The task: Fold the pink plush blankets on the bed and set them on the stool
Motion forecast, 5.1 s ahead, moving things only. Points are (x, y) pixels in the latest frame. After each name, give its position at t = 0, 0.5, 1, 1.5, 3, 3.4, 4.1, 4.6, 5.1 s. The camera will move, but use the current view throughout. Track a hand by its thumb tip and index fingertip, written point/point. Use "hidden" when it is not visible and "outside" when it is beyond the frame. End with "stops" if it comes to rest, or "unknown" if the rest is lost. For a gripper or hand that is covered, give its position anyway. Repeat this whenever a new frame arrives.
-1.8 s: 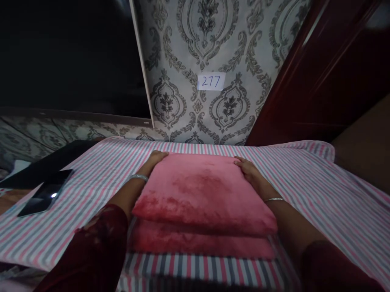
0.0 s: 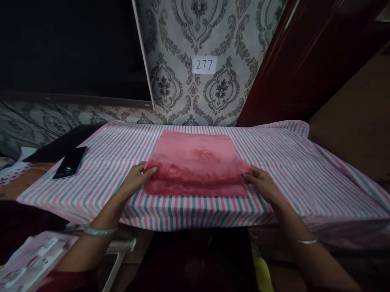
left hand: (159, 166)/(157, 168) (156, 175)/(157, 177) (152, 171)/(152, 176) (193, 157)/(191, 144) (179, 140)/(172, 136) (177, 140)/(173, 136) (186, 145)/(182, 136) (194, 171)/(190, 157) (184, 169)/(181, 157)
right hand: (241, 171)/(241, 170) (244, 180)/(242, 178) (246, 180)/(249, 186) (198, 156)/(199, 144) (208, 141)/(209, 140) (208, 141)/(209, 139) (204, 144)/(205, 139) (198, 166)/(196, 155) (212, 166)/(212, 157)

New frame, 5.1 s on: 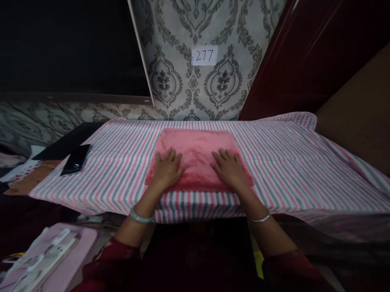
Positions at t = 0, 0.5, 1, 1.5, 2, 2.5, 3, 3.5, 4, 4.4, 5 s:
left hand: (184, 165)/(182, 154) (173, 167)/(170, 156) (188, 180)/(191, 164) (192, 188)/(195, 170) (207, 195)/(208, 176) (205, 197)/(208, 178) (205, 197)/(208, 178) (189, 198)/(191, 179) (188, 200)/(191, 180) (189, 199)/(191, 179) (181, 193)/(177, 178)
right hand: (212, 163)/(212, 153) (223, 166)/(222, 156) (209, 179)/(205, 165) (205, 183)/(200, 169) (194, 166)/(187, 157) (189, 140)/(187, 136) (190, 137)/(189, 133) (170, 172)/(160, 166) (165, 142)/(163, 136) (165, 137)/(165, 133) (155, 174)/(148, 168)

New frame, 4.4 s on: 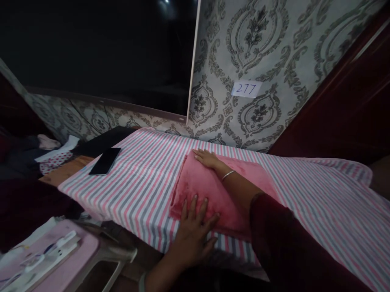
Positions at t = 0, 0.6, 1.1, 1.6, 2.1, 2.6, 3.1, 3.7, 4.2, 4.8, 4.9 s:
left hand: (211, 236)/(219, 213) (205, 227)/(203, 207) (203, 227)/(203, 207) (200, 222)/(202, 203) (253, 210)/(258, 207) (266, 198)/(276, 194) (259, 166)/(260, 165) (268, 172)/(268, 169) (266, 206)/(272, 198) (261, 171)/(260, 167) (260, 168)/(258, 164)
right hand: (193, 155)/(192, 150) (179, 194)/(172, 185) (183, 156)/(180, 154) (197, 165)/(192, 155) (250, 221)/(243, 200) (246, 224)/(240, 202) (246, 226)/(241, 202) (245, 223)/(240, 202) (244, 231)/(241, 206) (244, 235)/(241, 207) (244, 234)/(241, 207)

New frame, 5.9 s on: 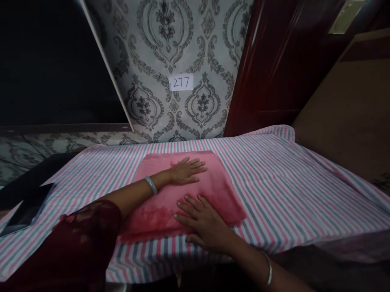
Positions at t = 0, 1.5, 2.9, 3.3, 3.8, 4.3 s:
left hand: (200, 182)/(207, 171) (175, 196)/(186, 184) (157, 199)/(168, 183) (158, 167)/(163, 162) (163, 161)/(167, 154) (204, 185)/(212, 177)
right hand: (184, 243)/(174, 217) (155, 243)/(144, 222) (129, 258)/(121, 233) (129, 256)/(120, 233) (139, 244)/(129, 222) (189, 231)/(179, 210)

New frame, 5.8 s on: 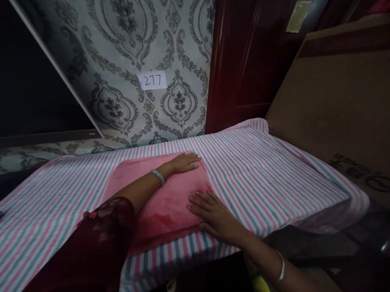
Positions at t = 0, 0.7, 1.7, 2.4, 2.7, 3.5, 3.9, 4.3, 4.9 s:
pink plush blanket: (162, 200) (162, 200) (160, 197) (139, 199) (164, 205) stops
left hand: (198, 166)/(202, 159) (186, 164)/(188, 154) (111, 250)/(121, 225) (9, 147)/(25, 123) (113, 157)/(109, 158) (165, 161)/(174, 159) (169, 166)/(178, 165) (170, 169)/(178, 166) (158, 246)/(171, 234)
right hand: (197, 227)/(186, 208) (199, 225)/(188, 205) (217, 217)/(203, 202) (224, 116)/(221, 102) (195, 141)/(197, 144) (156, 188)/(149, 175) (156, 202)/(147, 188) (164, 245)/(147, 222) (171, 216)/(157, 206)

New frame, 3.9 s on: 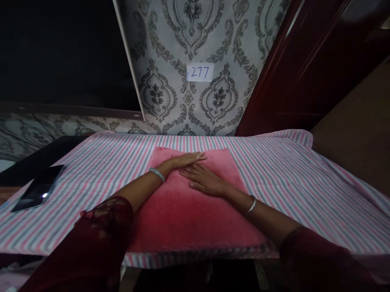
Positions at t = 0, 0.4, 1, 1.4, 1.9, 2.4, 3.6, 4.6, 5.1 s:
left hand: (200, 157)/(207, 159) (201, 161)/(207, 159) (192, 229)/(202, 222) (185, 238)/(203, 229) (183, 240)/(204, 230) (177, 250)/(194, 232) (173, 241)/(188, 227) (228, 169)/(233, 161) (223, 149)/(223, 147)
right hand: (186, 188)/(178, 173) (193, 229)/(179, 205) (203, 205)/(189, 192) (188, 202)/(176, 187) (199, 155)/(196, 152) (175, 179)/(165, 170) (163, 166)/(160, 154) (215, 212)/(206, 191) (216, 211)/(207, 191)

